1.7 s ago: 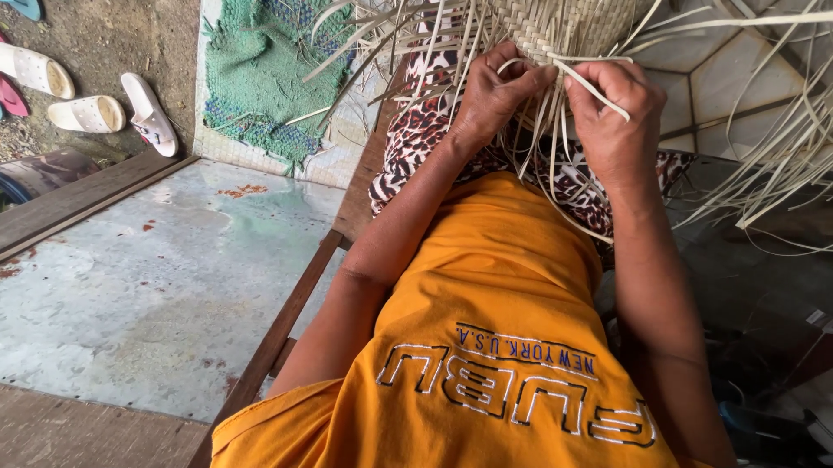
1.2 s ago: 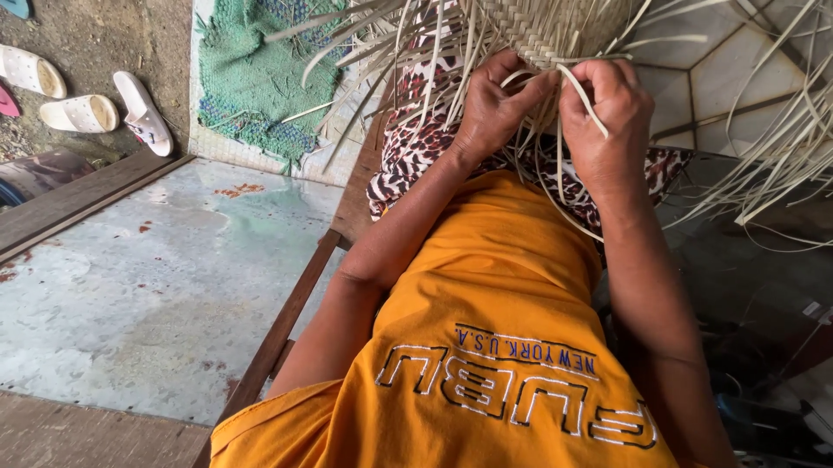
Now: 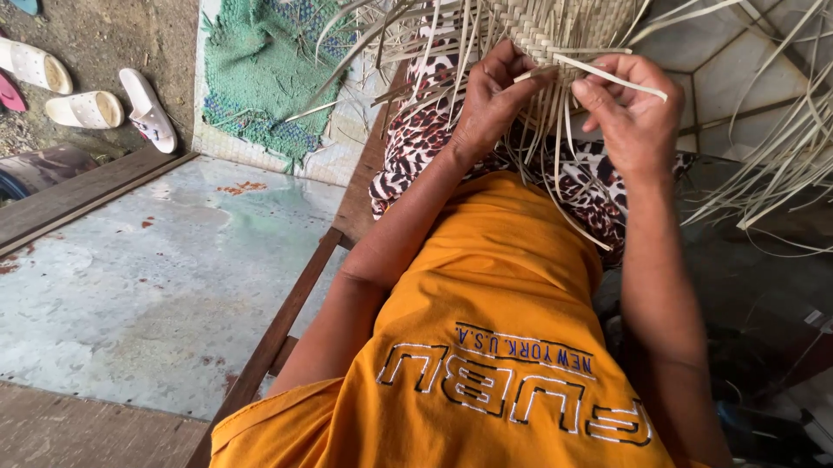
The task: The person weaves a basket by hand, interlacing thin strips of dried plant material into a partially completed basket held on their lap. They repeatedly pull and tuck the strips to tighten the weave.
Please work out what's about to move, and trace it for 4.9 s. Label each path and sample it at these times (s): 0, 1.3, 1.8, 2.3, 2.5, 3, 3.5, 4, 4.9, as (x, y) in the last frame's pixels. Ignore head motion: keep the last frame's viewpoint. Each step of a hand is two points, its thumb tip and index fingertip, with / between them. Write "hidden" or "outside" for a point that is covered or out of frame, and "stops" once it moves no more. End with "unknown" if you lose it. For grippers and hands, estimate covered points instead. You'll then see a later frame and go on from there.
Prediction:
partly woven straw basket: (565, 26) (561, 28) (567, 19) (568, 16) (572, 7) outside outside (599, 4) (594, 11)
left hand: (550, 73)/(537, 71) (553, 68)/(534, 77) (557, 70)/(546, 83) (552, 61)/(549, 77) (556, 61)/(555, 78) (558, 46)/(560, 62) (567, 49)/(564, 66) (564, 59)/(568, 72) (580, 115)/(589, 107)
right hand: (575, 84)/(588, 73) (825, 95)/(817, 85) (564, 116)/(564, 104) (565, 95)/(562, 78) (557, 90)/(562, 72) (549, 133)/(553, 128) (565, 99)/(550, 108) (568, 105)/(559, 109) (579, 126)/(575, 129)

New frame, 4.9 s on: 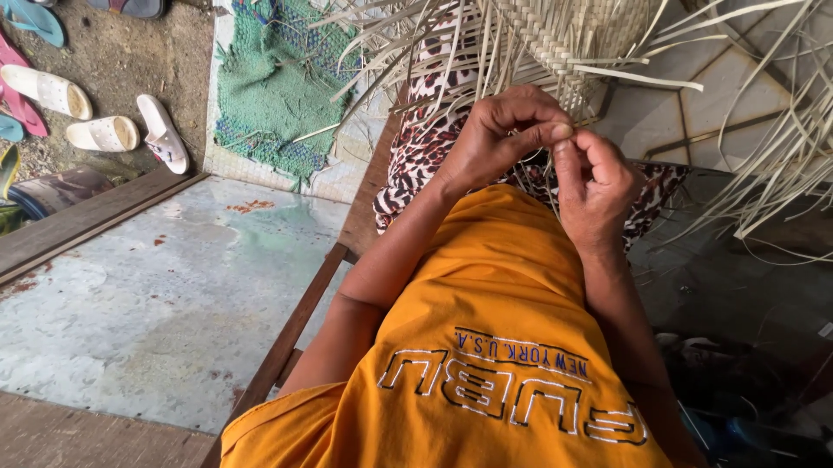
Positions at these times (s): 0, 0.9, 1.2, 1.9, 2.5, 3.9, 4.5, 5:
partly woven straw basket: (573, 39) (591, 32) (582, 33) (587, 30) (590, 15) (585, 13) stops
left hand: (564, 132)/(572, 124) (588, 188)/(587, 186) (560, 133)/(553, 126) (569, 75)/(567, 87) (585, 61)/(579, 60) (573, 42)/(571, 60) (575, 46)/(580, 46) (576, 44)/(577, 48)
right hand: (566, 141)/(563, 145) (597, 134)/(579, 142) (626, 131)/(615, 130) (556, 110)/(552, 108) (566, 102)/(565, 96) (583, 82)/(582, 79) (572, 72)/(572, 70) (571, 70)/(571, 68)

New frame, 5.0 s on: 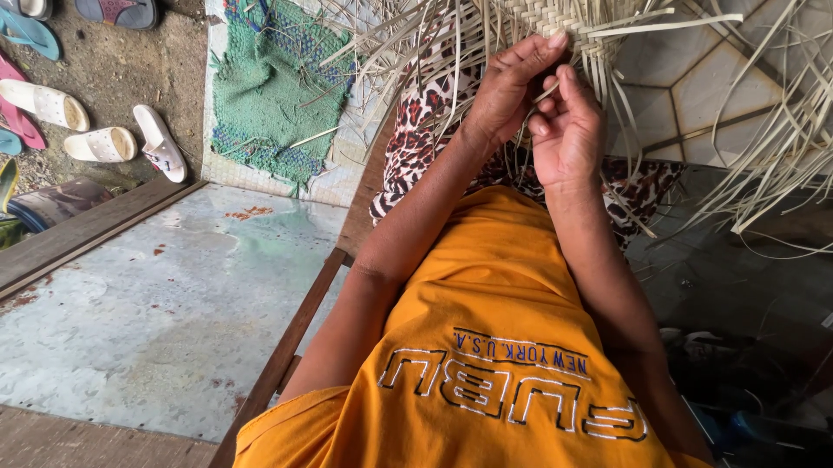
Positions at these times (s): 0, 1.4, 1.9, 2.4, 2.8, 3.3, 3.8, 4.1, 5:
partly woven straw basket: (564, 16) (566, 17) (567, 18) (562, 19) (549, 19) (545, 21) (543, 22) (543, 22) (533, 13)
left hand: (561, 46)/(563, 50) (564, 47)/(565, 55) (563, 49)/(568, 53) (563, 51)/(568, 57) (566, 53)/(574, 63) (561, 57)/(570, 55) (567, 63)/(574, 60) (568, 63)/(573, 75) (547, 61)/(549, 70)
right hand: (557, 72)/(557, 70) (556, 72)/(559, 68) (554, 78)/(558, 74) (552, 81)/(556, 74) (551, 79)/(555, 72) (546, 81)/(550, 74) (556, 80)/(559, 73) (561, 91)/(564, 84) (579, 59)/(587, 55)

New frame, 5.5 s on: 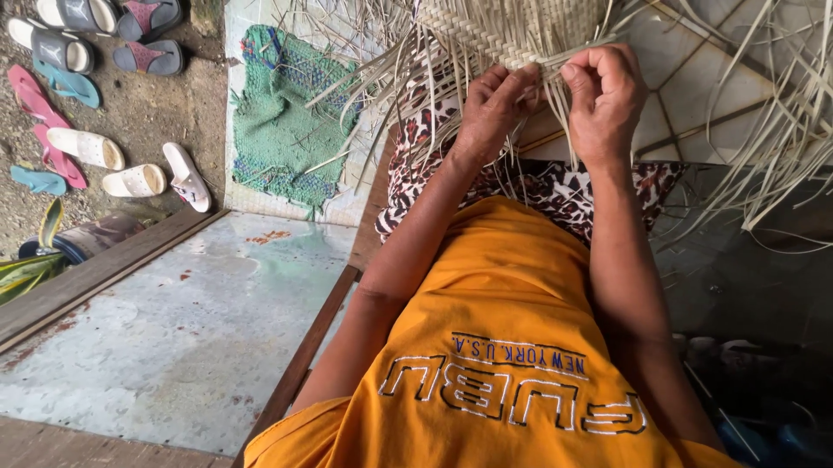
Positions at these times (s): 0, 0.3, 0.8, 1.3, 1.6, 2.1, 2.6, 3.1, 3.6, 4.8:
partly woven straw basket: (514, 26) (514, 27) (516, 30) (515, 30) (511, 30) (507, 27) (515, 25) (614, 86) (607, 71) (589, 49)
left hand: (530, 72)/(533, 77) (525, 77)/(522, 81) (529, 84)/(519, 98) (524, 82)/(520, 94) (518, 81)/(518, 86) (514, 78)/(515, 85) (537, 96)/(529, 94) (518, 120)/(526, 128) (513, 126)/(513, 126) (518, 117)/(518, 100)
right hand: (574, 64)/(574, 69) (601, 46)/(603, 55) (657, 31)/(658, 38) (670, 23)/(674, 32) (658, 31)/(664, 38) (698, 32)/(703, 36) (549, 117)/(554, 111) (570, 165)/(566, 161) (521, 140)/(531, 148) (530, 128)/(526, 133)

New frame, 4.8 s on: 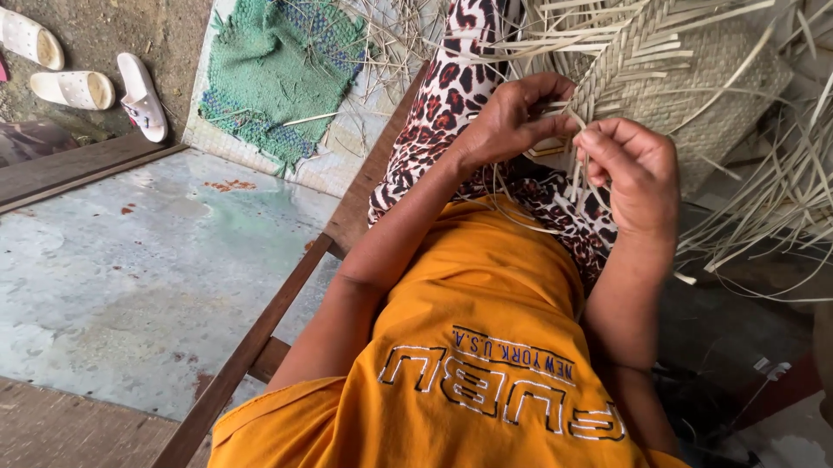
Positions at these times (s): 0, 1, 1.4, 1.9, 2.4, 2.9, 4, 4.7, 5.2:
partly woven straw basket: (670, 72) (675, 65) (670, 74) (654, 77) (659, 94) (658, 64) (662, 65) (647, 71) (646, 70)
left hand: (575, 123)/(577, 105) (559, 124)/(556, 85) (561, 134)/(564, 121) (556, 128)/(558, 124) (554, 112)/(551, 111) (573, 104)/(574, 86) (579, 91)/(581, 72) (585, 105)/(572, 97) (587, 108)/(581, 87)
right hand: (586, 137)/(579, 141) (598, 94)/(597, 100) (587, 90)/(596, 95) (570, 97)/(581, 101) (544, 153)/(533, 158) (579, 127)/(583, 114) (586, 107)/(582, 106) (599, 111)/(605, 117) (598, 110)/(601, 117)

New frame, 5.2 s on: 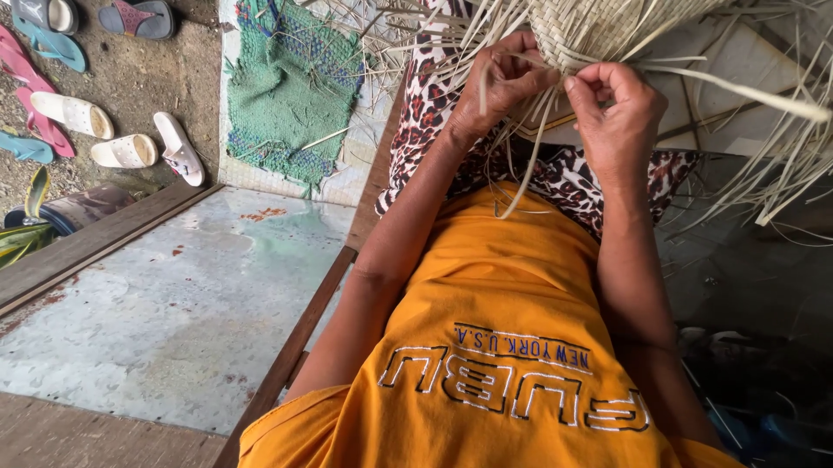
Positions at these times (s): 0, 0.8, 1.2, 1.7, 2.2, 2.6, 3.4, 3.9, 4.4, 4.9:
partly woven straw basket: (612, 23) (641, 29) (642, 31) (646, 30) (649, 31) (656, 36) (659, 36) (658, 39) (665, 49) (664, 50)
left hand: (558, 77)/(549, 56) (543, 85)/(542, 77) (549, 86)/(545, 78) (554, 79)/(546, 73) (553, 92)/(540, 89) (558, 91)/(549, 93) (555, 96)/(552, 91) (560, 91)/(551, 86) (558, 106)/(546, 102) (561, 109)/(551, 97)
right hand: (570, 76)/(575, 83) (532, 101)/(533, 114) (523, 120)/(523, 130) (527, 130)/(529, 136) (577, 67)/(572, 77) (543, 99)/(546, 117) (568, 100)/(563, 124) (557, 129)/(555, 126) (565, 97)/(573, 93) (565, 104)/(567, 97)

